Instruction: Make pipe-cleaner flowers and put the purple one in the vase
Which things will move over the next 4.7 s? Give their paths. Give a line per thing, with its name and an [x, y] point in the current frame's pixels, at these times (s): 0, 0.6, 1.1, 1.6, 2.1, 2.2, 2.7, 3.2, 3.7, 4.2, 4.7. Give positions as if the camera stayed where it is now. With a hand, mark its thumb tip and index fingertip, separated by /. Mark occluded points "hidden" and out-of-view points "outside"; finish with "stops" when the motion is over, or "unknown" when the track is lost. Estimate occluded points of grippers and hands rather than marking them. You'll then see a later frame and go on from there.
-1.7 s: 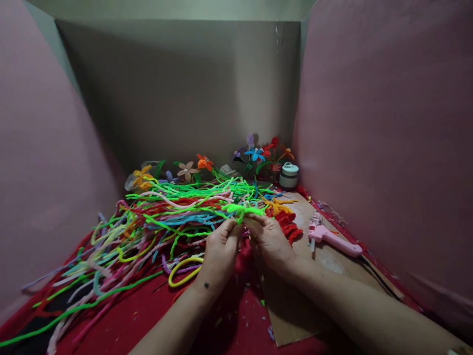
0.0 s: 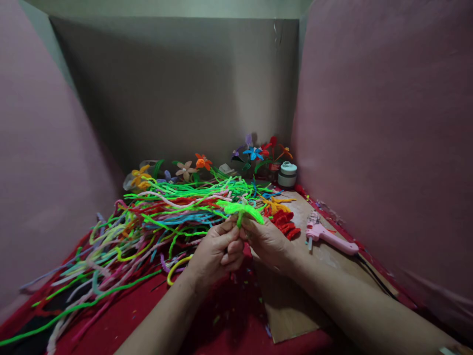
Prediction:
green pipe-cleaner flower: [241, 211] [241, 210] [241, 209] [243, 211] [242, 214] [241, 215] [240, 222] [244, 218] [235, 232] [235, 233] [235, 236]
left hand: [241, 228]/[242, 236] [242, 225]/[240, 236] [244, 223]/[243, 234] [238, 228]/[240, 240] [240, 231]/[241, 242] [241, 232]/[242, 242] [244, 237]/[239, 250] [222, 218]/[218, 201] [227, 226]/[232, 221] [230, 230]/[233, 223] [229, 229]/[233, 213]
right hand: [243, 220]/[242, 228] [239, 224]/[232, 221] [242, 217]/[242, 228] [245, 221]/[245, 238] [243, 226]/[245, 241] [244, 227]/[241, 238] [241, 232]/[235, 237] [246, 228]/[237, 237] [235, 241]/[237, 257] [234, 245]/[230, 254] [233, 247]/[226, 251]

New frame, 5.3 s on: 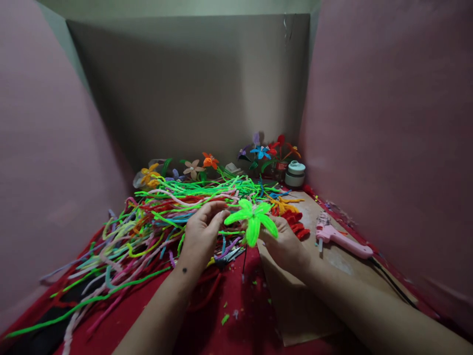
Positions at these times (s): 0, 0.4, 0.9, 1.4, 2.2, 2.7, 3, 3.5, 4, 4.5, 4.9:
left hand: [229, 211]/[227, 207] [258, 232]/[254, 235] [254, 224]/[251, 238] [251, 219]/[251, 230] [252, 225]/[256, 238] [251, 233]/[249, 238] [250, 230]/[251, 240] [256, 223]/[248, 242] [251, 225]/[252, 235] [256, 226]/[258, 232] [248, 232]/[251, 234]
right hand: [252, 226]/[246, 233] [257, 215]/[253, 222] [253, 220]/[246, 219] [253, 216]/[253, 226] [254, 220]/[249, 216] [253, 220]/[250, 219] [250, 221]/[244, 219] [251, 220]/[243, 217] [252, 220]/[253, 232] [254, 218]/[250, 222] [252, 221]/[246, 218]

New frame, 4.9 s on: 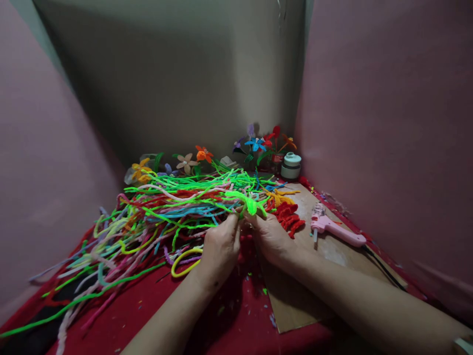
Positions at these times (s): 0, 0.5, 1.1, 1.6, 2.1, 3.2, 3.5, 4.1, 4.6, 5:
green pipe-cleaner flower: [248, 203] [246, 202] [247, 202] [250, 204] [249, 202] [249, 200] [252, 197] [255, 194] [257, 194] [250, 199]
left hand: [242, 225]/[245, 227] [239, 220]/[242, 228] [243, 213]/[244, 224] [241, 225]/[240, 222] [246, 221]/[244, 231] [251, 222]/[249, 230] [248, 221]/[246, 228] [230, 208]/[231, 216] stops
right hand: [246, 214]/[239, 211] [243, 215]/[240, 217] [244, 213]/[239, 212] [244, 213]/[241, 213] [244, 214]/[237, 212] [246, 211]/[240, 212] [252, 203]/[245, 205] [256, 200]/[247, 204] [260, 203]/[249, 206] [251, 210]/[241, 211]

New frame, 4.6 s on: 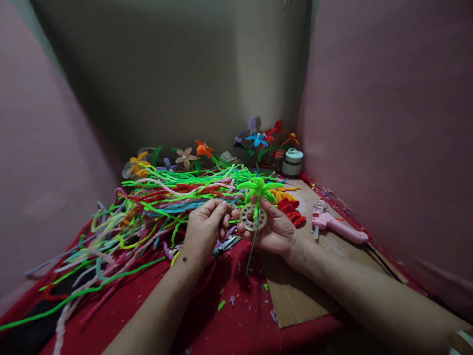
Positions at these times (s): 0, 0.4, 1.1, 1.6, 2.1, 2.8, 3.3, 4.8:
green pipe-cleaner flower: [259, 189] [252, 195] [251, 200] [250, 197] [248, 193] [251, 198] stops
left hand: [230, 204]/[231, 213] [231, 203]/[233, 211] [244, 220]/[243, 220] [245, 218]/[248, 226] [248, 213]/[245, 225] [247, 221]/[248, 219] [236, 224]/[243, 228] [236, 225]/[239, 222]
right hand: [262, 199]/[250, 202] [253, 205]/[242, 206] [248, 209]/[244, 208] [245, 209]/[238, 207] [248, 207]/[240, 206] [248, 208]/[242, 205] [246, 211]/[241, 207] [245, 214]/[243, 206]

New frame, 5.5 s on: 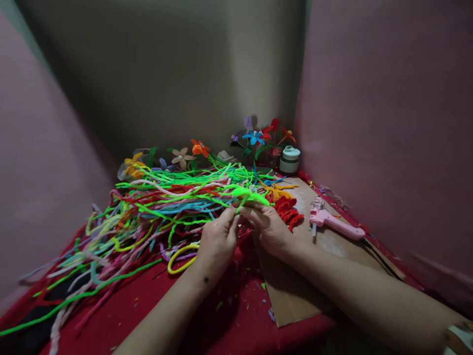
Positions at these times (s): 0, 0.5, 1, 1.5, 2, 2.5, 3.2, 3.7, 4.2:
left hand: [239, 220]/[240, 231] [250, 218]/[244, 234] [243, 220]/[245, 235] [245, 223]/[244, 221] [238, 218]/[240, 225] [241, 213]/[243, 221] [245, 218]/[251, 215] [244, 215]/[248, 230] [245, 220]/[250, 224]
right hand: [241, 210]/[234, 205] [245, 211]/[237, 203] [245, 215]/[240, 213] [244, 213]/[246, 207] [241, 212]/[236, 207] [245, 212]/[238, 208] [241, 213]/[240, 218] [242, 216]/[241, 226] [241, 220]/[239, 220]

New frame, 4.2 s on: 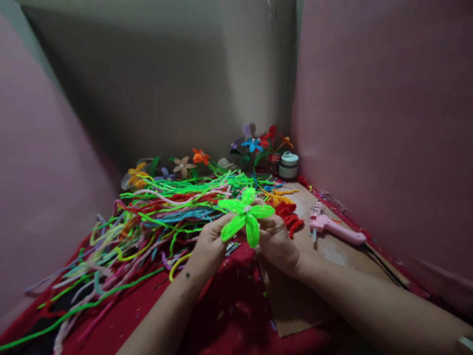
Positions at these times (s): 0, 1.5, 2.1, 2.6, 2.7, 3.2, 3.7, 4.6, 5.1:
green pipe-cleaner flower: [246, 212] [249, 208] [245, 204] [246, 203] [245, 205] [243, 201] [243, 206] [244, 203] [243, 210]
left hand: [244, 227]/[250, 231] [242, 224]/[242, 238] [240, 226]/[241, 236] [245, 229]/[244, 231] [242, 227]/[242, 235] [241, 223]/[239, 238] [236, 228]/[237, 241] [245, 227]/[249, 240] [239, 230]/[240, 247]

